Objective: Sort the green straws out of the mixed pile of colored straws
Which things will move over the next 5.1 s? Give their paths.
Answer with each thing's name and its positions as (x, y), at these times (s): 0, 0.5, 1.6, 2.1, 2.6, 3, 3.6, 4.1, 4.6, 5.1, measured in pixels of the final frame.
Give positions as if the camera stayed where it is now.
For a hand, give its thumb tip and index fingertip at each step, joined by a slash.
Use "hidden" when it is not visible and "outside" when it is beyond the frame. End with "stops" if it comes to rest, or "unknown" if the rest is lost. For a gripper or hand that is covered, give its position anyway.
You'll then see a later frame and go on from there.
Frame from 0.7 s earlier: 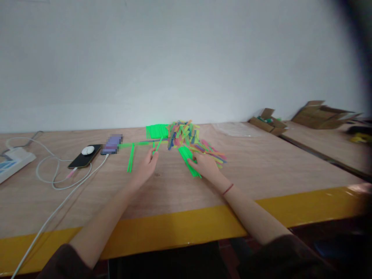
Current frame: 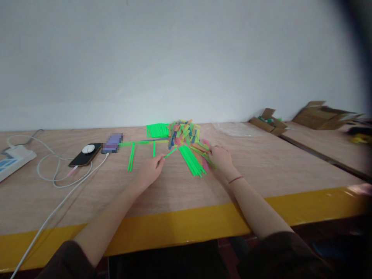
green plastic stick: (166, 157) (172, 161) (171, 157) (130, 154) (131, 158) (131, 158) (130, 157) hidden hidden hidden
orange plastic strip: hidden (181, 147) (182, 151) (127, 141) (132, 143) (131, 143) (131, 143) hidden hidden hidden
left hand: (164, 159)/(168, 156) (170, 164)/(175, 159) (167, 161)/(171, 158) (129, 145)/(131, 148) (133, 147)/(132, 148) (139, 148)/(139, 145) (169, 161)/(171, 162) (167, 155)/(169, 159) (165, 158)/(169, 157) (170, 163)/(175, 155)
right hand: (209, 150)/(211, 151) (189, 154)/(187, 155) (183, 159)/(180, 155) (183, 161)/(181, 160) (185, 161)/(186, 163) (187, 163)/(188, 163) (187, 162)/(189, 163) (183, 156)/(183, 160) (219, 152)/(220, 154) (196, 149)/(192, 148)

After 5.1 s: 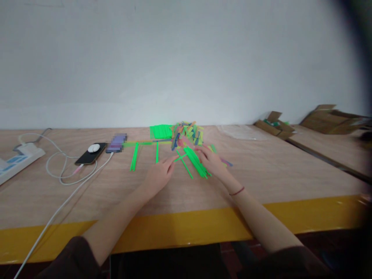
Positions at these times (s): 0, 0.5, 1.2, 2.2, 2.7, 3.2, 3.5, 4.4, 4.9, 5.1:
green plastic stick: (176, 160) (177, 161) (177, 158) (156, 152) (157, 153) (157, 153) (157, 153) (157, 153) hidden hidden
pink plastic strip: (192, 146) (183, 153) (185, 149) (157, 139) (159, 140) (159, 140) (159, 140) hidden hidden hidden
green plastic stick: (185, 165) (185, 165) (185, 165) (182, 159) (168, 154) (166, 154) (178, 162) (177, 162) (175, 163) (167, 156)
yellow plastic strip: hidden hidden hidden hidden hidden hidden (187, 148) (188, 153) (185, 156) (179, 147)
left hand: (173, 164)/(179, 157) (173, 165)/(179, 158) (175, 163)/(179, 158) (155, 149)/(155, 152) (171, 153)/(173, 161) (163, 157)/(167, 158) (172, 166)/(176, 162) (171, 168)/(174, 164) (168, 168)/(172, 163) (164, 158)/(166, 157)
right hand: (200, 151)/(195, 150) (190, 158)/(185, 159) (190, 156)/(185, 152) (186, 168)/(188, 168) (179, 166)/(180, 168) unknown

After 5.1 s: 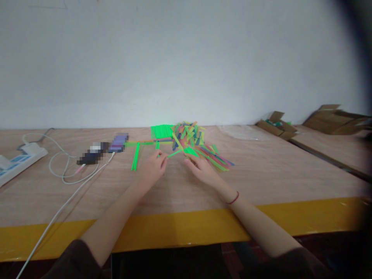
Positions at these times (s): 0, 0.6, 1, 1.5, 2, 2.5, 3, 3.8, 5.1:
green plastic stick: (169, 156) (137, 155) (137, 154) (136, 156) (136, 156) hidden hidden hidden hidden
yellow plastic strip: (181, 147) (135, 140) (137, 140) (137, 140) (137, 140) (137, 140) hidden hidden hidden
green plastic stick: hidden hidden hidden hidden (173, 163) (170, 154) (178, 161) (178, 162) (155, 149)
pink plastic strip: hidden hidden hidden hidden hidden hidden (192, 147) (188, 153) (157, 134)
left hand: (165, 158)/(167, 157) (137, 148)/(137, 150) (137, 149)/(137, 148) (154, 154)/(156, 152) (176, 161)/(178, 166) (169, 158)/(171, 155) (173, 165)/(178, 160) (171, 167)/(176, 161) (155, 146)/(157, 146)
right hand: (186, 161)/(183, 161) (189, 164)/(189, 167) (191, 164)/(194, 165) (193, 164)/(196, 164) (178, 169)/(177, 171) (219, 154)/(221, 158) (201, 154)/(197, 154) (192, 161)/(188, 159) (189, 163)/(190, 155)

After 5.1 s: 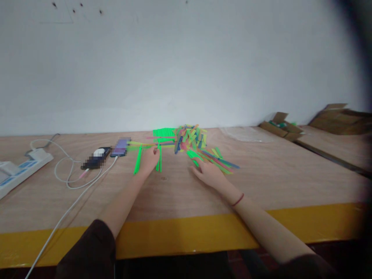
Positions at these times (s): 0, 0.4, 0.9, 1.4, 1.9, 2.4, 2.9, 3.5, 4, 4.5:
green plastic stick: hidden hidden (190, 158) (159, 159) (171, 159) (175, 164) (177, 166) (181, 167) stops
dark blue plastic strip: (227, 164) (227, 164) (227, 164) (227, 164) (227, 164) (227, 164) (213, 157) (191, 157) stops
left hand: (157, 150)/(159, 150) (159, 151)/(159, 153) (166, 155)/(165, 154) (162, 158)/(166, 158) (165, 165)/(170, 165) (169, 168)/(173, 167) (171, 171)/(175, 169) (173, 173)/(177, 169) stops
right hand: (192, 167)/(193, 159) (197, 167)/(201, 168) (196, 166)/(198, 169) (213, 156)/(212, 155) (219, 160)/(222, 163) (221, 160)/(221, 161) (219, 158)/(218, 159) (195, 161)/(192, 164) (192, 165)/(193, 172) (193, 165)/(192, 172)

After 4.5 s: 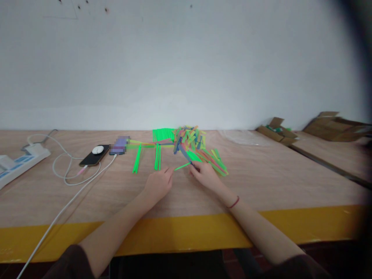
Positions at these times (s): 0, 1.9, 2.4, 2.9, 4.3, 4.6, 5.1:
green plastic stick: (179, 168) (139, 157) (140, 152) (138, 158) (138, 158) hidden hidden
dark blue plastic strip: (189, 160) (142, 141) stops
light green plastic strip: hidden hidden hidden hidden (212, 148) (186, 151) (184, 155)
left hand: (171, 174)/(174, 169) (136, 152)/(139, 154) (143, 151)/(141, 145) (164, 159)/(167, 157) (177, 167)/(181, 164) (176, 168)/(179, 162) (174, 169)/(177, 164)

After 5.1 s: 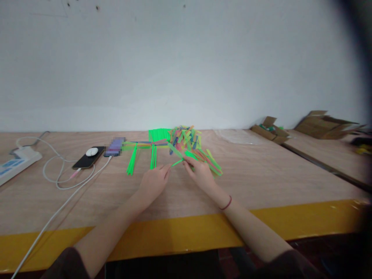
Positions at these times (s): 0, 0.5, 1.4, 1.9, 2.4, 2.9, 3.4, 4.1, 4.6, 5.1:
green plastic stick: (174, 164) (172, 166) (162, 154) (154, 156) (153, 156) (154, 158) hidden hidden hidden hidden
light green plastic strip: (180, 155) (180, 157) (168, 143) (153, 142) (153, 142) hidden hidden hidden hidden hidden
green plastic stick: hidden hidden hidden hidden (186, 160) (169, 160) (159, 153) (172, 159) (176, 163) (175, 163)
light green plastic strip: hidden hidden hidden hidden hidden hidden hidden (211, 154) (185, 151) (185, 155)
left hand: (169, 170)/(173, 165) (169, 171)/(173, 167) (161, 155)/(163, 161) (154, 148)/(154, 148) (153, 151)/(151, 150) (176, 164)/(178, 167) (160, 157)/(161, 154) (168, 166)/(172, 160) (170, 168)/(174, 164) (168, 169)/(172, 164)
right hand: (186, 162)/(181, 157) (184, 165)/(181, 158) (185, 161)/(184, 157) (183, 167)/(180, 164) (188, 168)/(191, 167) (176, 171)/(175, 173) (216, 161)/(218, 166) (214, 157)/(216, 157) (190, 160)/(187, 166) (189, 164)/(183, 160)

